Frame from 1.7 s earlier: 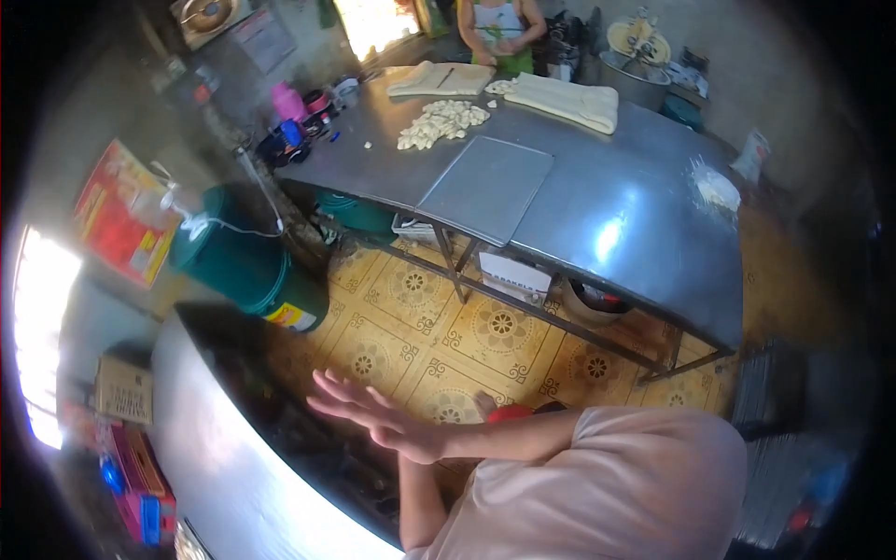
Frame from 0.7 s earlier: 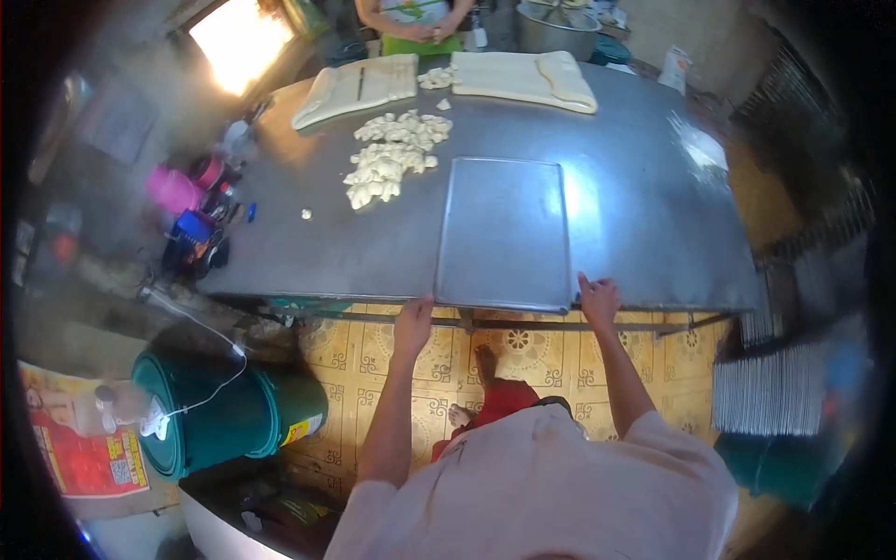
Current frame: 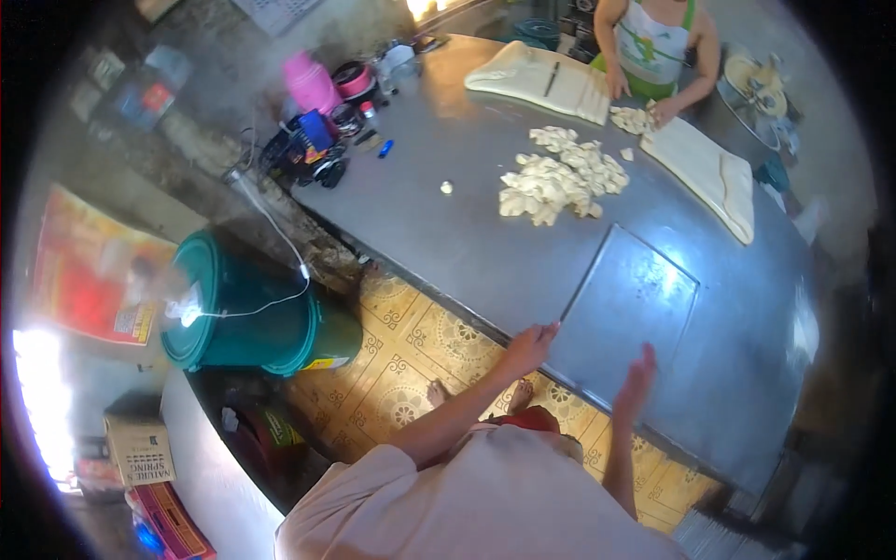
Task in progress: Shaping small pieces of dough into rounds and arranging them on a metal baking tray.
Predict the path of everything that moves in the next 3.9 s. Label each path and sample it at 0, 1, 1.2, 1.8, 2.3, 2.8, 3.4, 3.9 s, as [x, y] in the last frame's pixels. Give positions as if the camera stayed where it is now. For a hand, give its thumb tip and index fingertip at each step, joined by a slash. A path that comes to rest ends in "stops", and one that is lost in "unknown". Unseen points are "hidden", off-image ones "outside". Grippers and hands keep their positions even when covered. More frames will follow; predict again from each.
left hand: [556, 325]/[552, 337] [368, 273]/[386, 245] [367, 295]/[412, 255] [385, 309]/[431, 305] [446, 352]/[458, 320] [371, 282]/[410, 258] [435, 353]/[438, 302] [391, 259]/[441, 248]
right hand: [630, 362]/[641, 345] [409, 286]/[414, 263] [411, 288]/[444, 255] [368, 336]/[370, 293] [483, 271]/[449, 261] [360, 300]/[384, 264] [447, 311]/[441, 297] [442, 330]/[467, 290]

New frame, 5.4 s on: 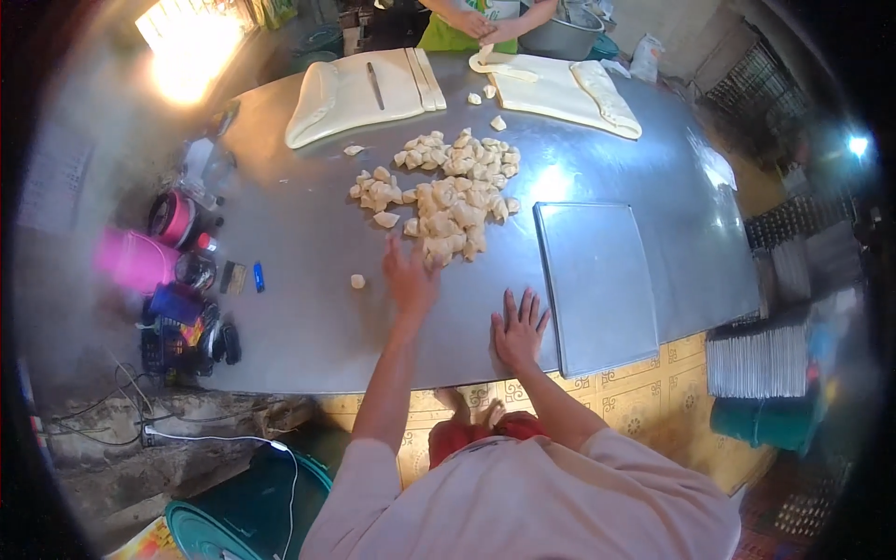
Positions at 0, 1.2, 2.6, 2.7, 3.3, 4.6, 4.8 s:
left hand: [434, 263]/[420, 248] [429, 346]/[448, 354] [409, 329]/[399, 313] [414, 331]/[404, 315] [416, 332]/[412, 321] [421, 335]/[418, 327] [403, 339]/[400, 334]
right hand: [495, 315]/[510, 290] [467, 349]/[473, 310] [488, 312]/[489, 303] [486, 313]/[489, 303] [467, 332]/[463, 321] [473, 339]/[466, 326] [478, 330]/[469, 320]

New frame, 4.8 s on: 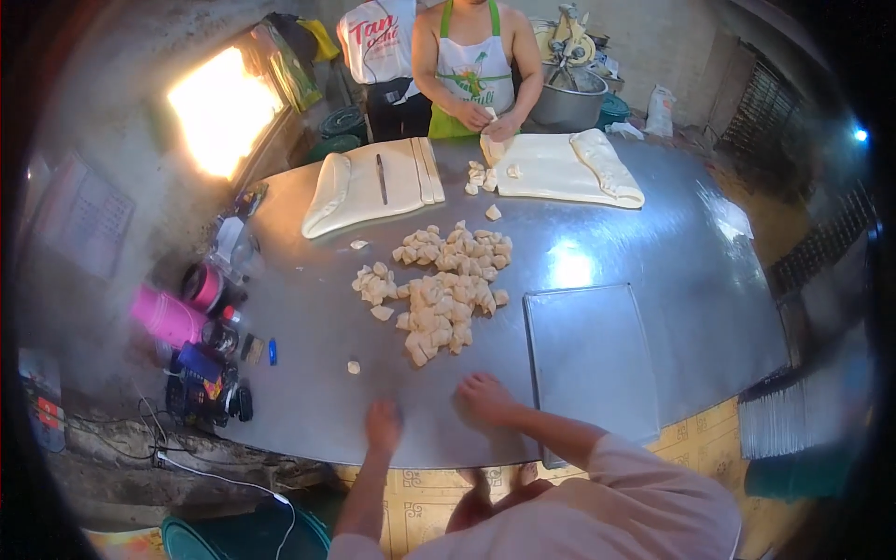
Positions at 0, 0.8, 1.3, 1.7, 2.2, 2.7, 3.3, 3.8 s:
small dough ball: hidden [409, 410] [506, 367] [505, 377] [509, 388] [547, 315] stops
small dough ball: hidden [506, 401] [652, 376] [645, 374] [646, 348] [560, 314] stops
left hand: [402, 420]/[400, 415] [415, 419]/[408, 407] [505, 375]/[492, 366] [502, 381]/[490, 375] [508, 389]/[495, 382] [541, 323]/[537, 310] [465, 415]/[446, 410] [476, 378]/[463, 370]
right hand: [469, 417]/[461, 407] [508, 411]/[507, 396] [648, 374]/[647, 377] [639, 374]/[638, 374] [636, 352]/[637, 348] [552, 321]/[552, 310] [603, 319]/[604, 320] [582, 312]/[586, 312]

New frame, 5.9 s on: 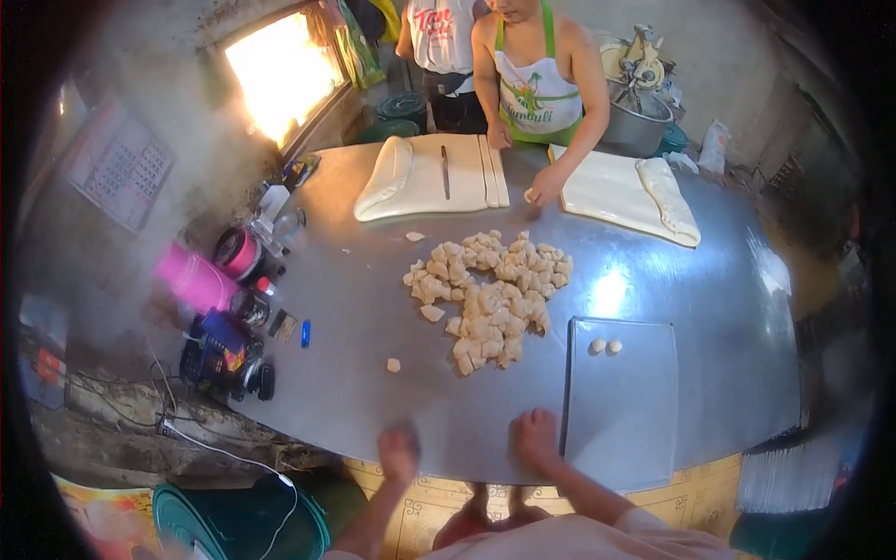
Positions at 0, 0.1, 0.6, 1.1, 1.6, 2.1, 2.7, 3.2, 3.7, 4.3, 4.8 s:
small dough ball: hidden hidden hidden hidden [407, 414] [601, 363] stops
small dough ball: hidden hidden hidden hidden hidden hidden [475, 348] [399, 434] hidden hidden hidden
left hand: [379, 409]/[385, 402] [415, 408]/[409, 402] [428, 408]/[427, 397] [426, 409]/[424, 404] [422, 408]/[413, 392] [596, 371]/[593, 361] [477, 352]/[471, 341] [420, 424]/[410, 413] [391, 409]/[399, 406] [428, 414]/[428, 410] [424, 417]/[421, 411]
right hand: [511, 412]/[512, 406] [495, 412]/[496, 405] [487, 420]/[483, 412] [487, 421]/[486, 413] [479, 415]/[485, 405] [610, 369]/[615, 359] [583, 365]/[589, 353] [534, 362]/[542, 364] [504, 410]/[509, 406] [483, 430]/[479, 414] [493, 433]/[492, 423]

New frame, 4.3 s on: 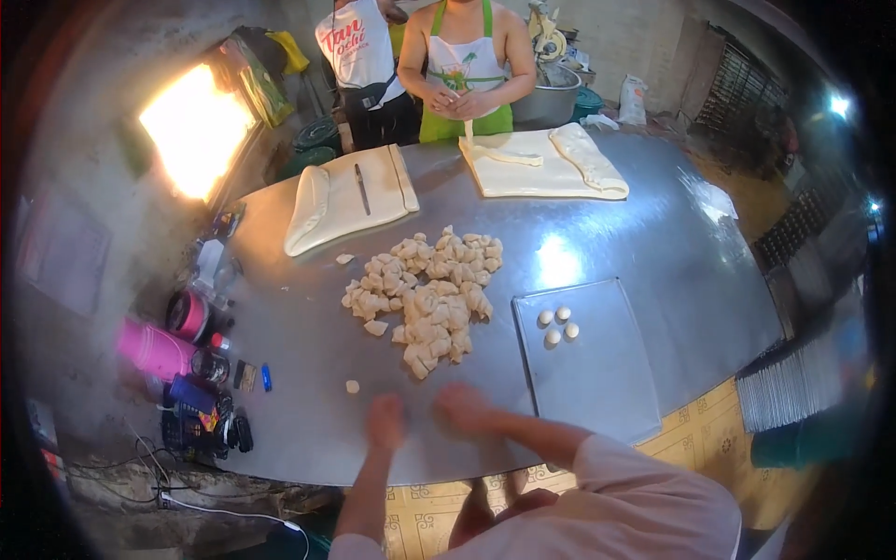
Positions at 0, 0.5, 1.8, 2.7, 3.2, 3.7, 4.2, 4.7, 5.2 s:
small dough ball: hidden hidden hidden [428, 308] hidden hidden hidden [489, 415] hidden
left hand: [402, 426]/[401, 422] [399, 430]/[394, 425] [505, 343]/[495, 332] [457, 430]/[455, 429] [376, 424]/[373, 421] [445, 418]/[443, 411] [474, 425]/[471, 414] [368, 436]/[363, 431] [385, 440]/[381, 432]
right hand: [458, 428]/[450, 414] [469, 429]/[465, 419] [574, 363]/[576, 353] [429, 311]/[424, 298] [475, 397]/[484, 389] [449, 425]/[444, 430] [468, 420]/[449, 428] [483, 419]/[491, 421] [477, 419]/[481, 410]

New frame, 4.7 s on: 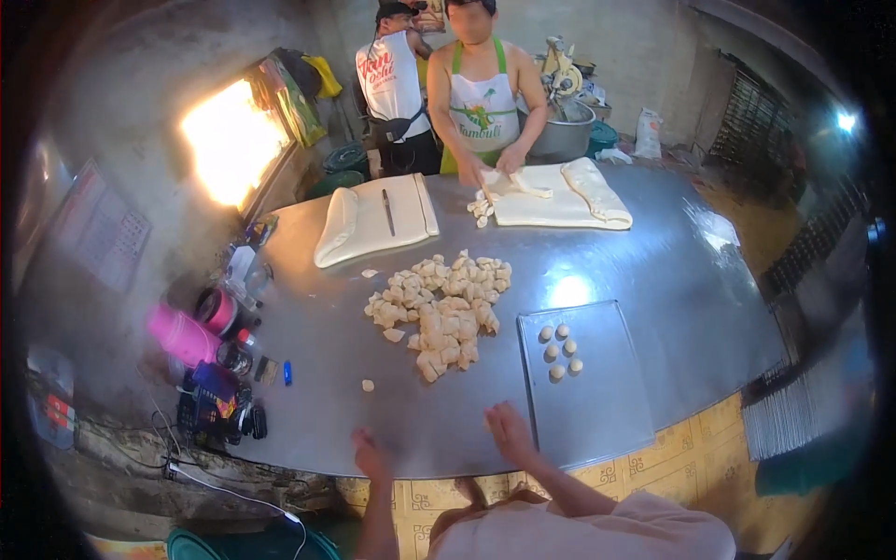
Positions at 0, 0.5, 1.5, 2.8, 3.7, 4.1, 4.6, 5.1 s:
small dough ball: [490, 419] hidden hidden [568, 394] [569, 395] [567, 391] [578, 385] [580, 384]
small dough piece: hidden hidden hidden hidden hidden hidden [460, 323] [447, 419]
left hand: [377, 433]/[373, 429] [392, 441]/[390, 433] [419, 431]/[416, 421] [562, 398]/[556, 387] [547, 384]/[541, 374] [553, 410]/[548, 398] [466, 318]/[455, 312] [449, 437]/[446, 427]
right hand: [484, 422]/[492, 425] [480, 425]/[484, 417] [464, 440]/[462, 433] [571, 398]/[573, 384] [564, 376]/[563, 366] [568, 400]/[564, 392] [572, 400]/[574, 394] [453, 330]/[451, 322]

